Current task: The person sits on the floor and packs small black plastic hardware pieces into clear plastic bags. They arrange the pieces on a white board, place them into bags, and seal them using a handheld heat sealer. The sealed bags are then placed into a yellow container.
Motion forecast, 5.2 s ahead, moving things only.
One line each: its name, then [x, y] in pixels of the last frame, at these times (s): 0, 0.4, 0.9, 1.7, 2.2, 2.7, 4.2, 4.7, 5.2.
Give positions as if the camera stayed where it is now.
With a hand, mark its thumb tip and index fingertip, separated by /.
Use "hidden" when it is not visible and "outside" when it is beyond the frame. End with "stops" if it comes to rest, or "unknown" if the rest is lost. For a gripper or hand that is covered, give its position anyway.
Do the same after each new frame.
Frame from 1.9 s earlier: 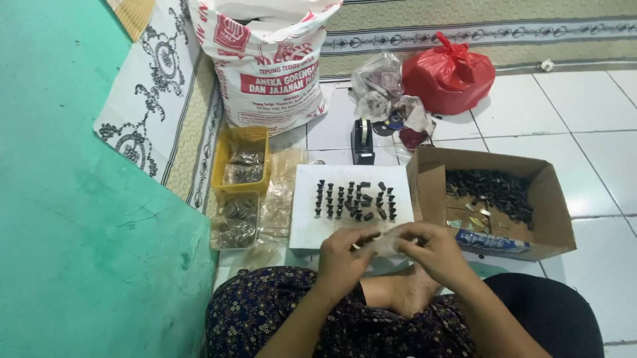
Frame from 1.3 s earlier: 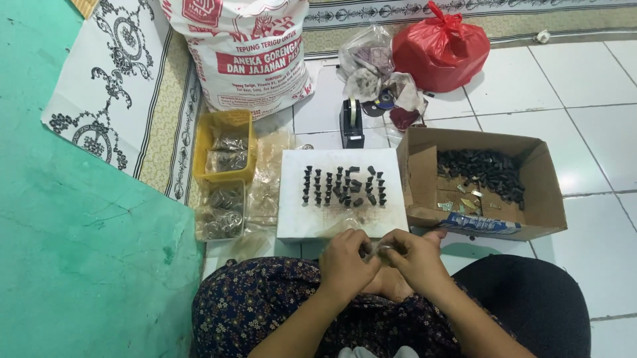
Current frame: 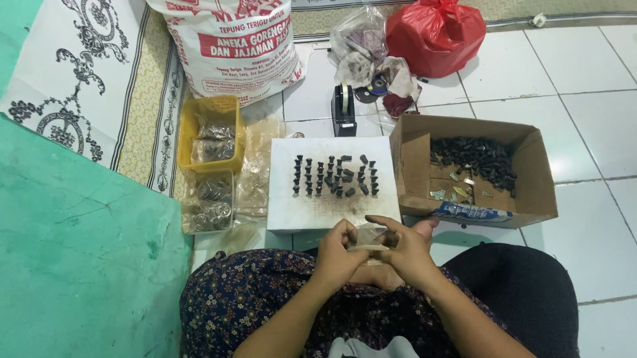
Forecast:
clear plastic bag: [369, 239] [364, 234] [361, 241] [359, 220] [362, 224] [360, 228] [280, 187] [297, 191] [301, 190]
left hand: [363, 255]/[355, 244] [347, 249]/[348, 231] [345, 244]/[354, 245] [343, 225]/[347, 224] [362, 232]/[352, 225] [355, 227]/[350, 221] [279, 200]/[263, 177] [293, 200]/[282, 180] [296, 201]/[287, 178]
right hand: [367, 257]/[368, 220] [360, 255]/[364, 208] [365, 256]/[352, 217] [358, 202]/[359, 170] [364, 189]/[360, 174] [366, 175]/[368, 165] [349, 205]/[356, 174] [337, 194]/[344, 159] [353, 189]/[354, 180]

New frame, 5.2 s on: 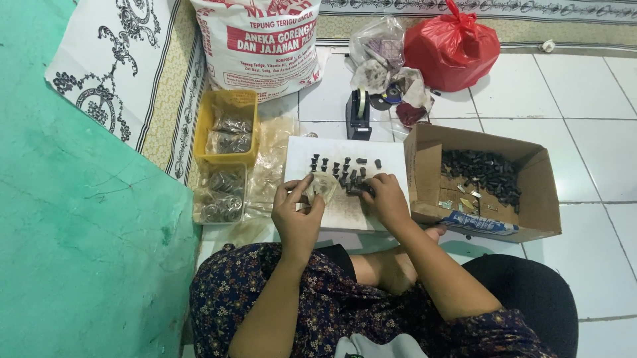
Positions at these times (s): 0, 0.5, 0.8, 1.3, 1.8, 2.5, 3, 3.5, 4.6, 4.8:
bunch of small black plastic pieces: [348, 178] [349, 178] [349, 178] [349, 177] [335, 171] [340, 173] [346, 181] stops
right hand: [365, 193]/[367, 183] [370, 197]/[370, 186] [370, 199]/[370, 190] [372, 188]/[373, 180] [321, 190]/[319, 174] [340, 183]/[337, 162] [342, 196]/[344, 172] [351, 192]/[351, 172] [357, 170]/[362, 164] [332, 181]/[333, 166]

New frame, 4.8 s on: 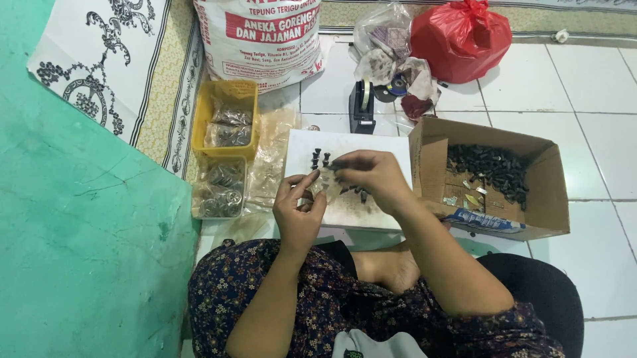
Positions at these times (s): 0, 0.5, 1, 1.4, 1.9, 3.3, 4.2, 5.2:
right hand: [334, 178]/[335, 162] [350, 158]/[345, 146] [355, 191]/[353, 176] [362, 186]/[355, 177] [367, 170]/[365, 163] [343, 195]/[337, 180] [356, 181]/[354, 172] [350, 166]/[343, 157]

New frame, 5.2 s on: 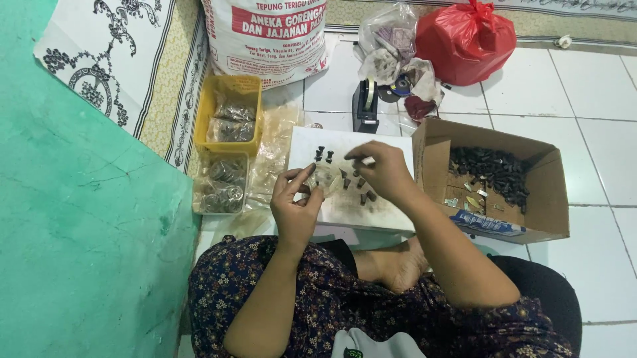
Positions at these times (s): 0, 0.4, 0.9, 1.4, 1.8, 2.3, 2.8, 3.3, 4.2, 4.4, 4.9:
clear plastic bag: [325, 180] [326, 180] [325, 181] [317, 181] [322, 181] [320, 182] [321, 181] [300, 181] [304, 178] stops
bunch of small black plastic pieces: [354, 184] [354, 181] [358, 182] [326, 165] [325, 157] [325, 157] [325, 157] [325, 160] [326, 166] [328, 167] [328, 171]
left hand: [316, 189]/[310, 165] [318, 190]/[312, 165] [318, 189]/[311, 166] [318, 190]/[310, 166] [315, 188]/[306, 166] [314, 189]/[306, 166] [314, 189]/[307, 165] [291, 185]/[282, 162] [297, 185]/[288, 161] stops
right hand: [355, 164]/[349, 155] [365, 201]/[357, 185] [368, 192]/[366, 183] [323, 178]/[319, 170] [350, 176]/[344, 159] [344, 190]/[342, 180] [351, 174]/[351, 159] [314, 168]/[304, 153] [327, 182]/[324, 164] [328, 182]/[325, 166] [331, 182]/[328, 170]

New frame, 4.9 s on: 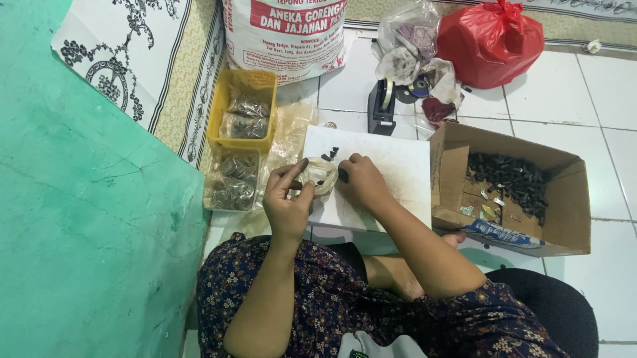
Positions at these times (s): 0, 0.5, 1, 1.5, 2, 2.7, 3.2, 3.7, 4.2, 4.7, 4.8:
clear plastic bag: [318, 177] [321, 177] [316, 181] [312, 177] [313, 177] [315, 186] [345, 192] [398, 206] [413, 216] [413, 214] [419, 215]
bunch of small black plastic pieces: [341, 170] [361, 155] [330, 170] [330, 153] [333, 167] [313, 172] [351, 198] [395, 229] [410, 230] [412, 231] [417, 234]
left hand: [310, 185]/[303, 160] [312, 185]/[305, 159] [314, 185]/[308, 158] [299, 185]/[293, 159] [301, 185]/[295, 159] [309, 184]/[303, 159] [319, 190]/[323, 160] [381, 186]/[381, 165] [392, 193]/[410, 195] [403, 196]/[395, 204] [406, 194]/[396, 199]
right hand: [344, 182]/[341, 169] [360, 167]/[359, 149] [330, 179]/[320, 160] [332, 159]/[327, 135] [331, 177]/[326, 172] [317, 179]/[310, 163] [358, 172]/[355, 163] [427, 183]/[425, 166] [447, 192]/[431, 192] [438, 201]/[440, 199] [441, 201]/[447, 199]

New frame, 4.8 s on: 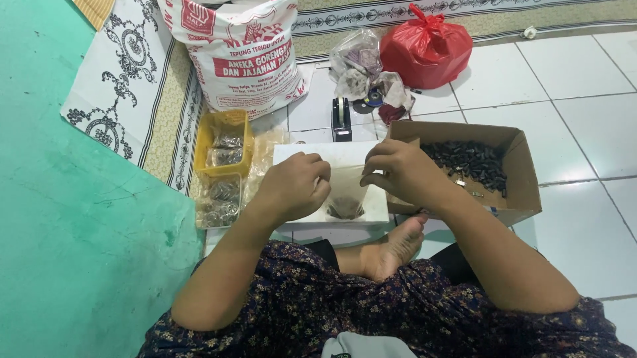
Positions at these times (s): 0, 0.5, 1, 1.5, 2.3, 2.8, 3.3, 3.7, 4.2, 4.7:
clear plastic bag: [345, 193] [340, 195] [337, 179] [339, 179] [340, 182] [336, 185] [337, 184] [340, 184] [341, 194] [339, 193]
bunch of small black plastic pieces: [345, 208] [340, 221] [341, 201] [341, 201] [338, 208] [333, 210] [336, 212] stops
left hand: [326, 176]/[326, 184] [333, 174]/[323, 164] [345, 204]/[316, 170] [353, 204]/[317, 167] [335, 156]/[326, 148] [329, 160]/[312, 142] [327, 163]/[313, 147] [328, 163]/[316, 150] [327, 166]/[332, 163] [321, 166]/[329, 165]
right hand: [363, 180]/[367, 177] [354, 170]/[350, 156] [343, 145]/[344, 130] [344, 152]/[348, 137] [358, 141]/[363, 131] [323, 157]/[321, 148] [347, 149]/[348, 145] [341, 156]/[346, 153] [355, 164]/[349, 161] [345, 173]/[347, 158]

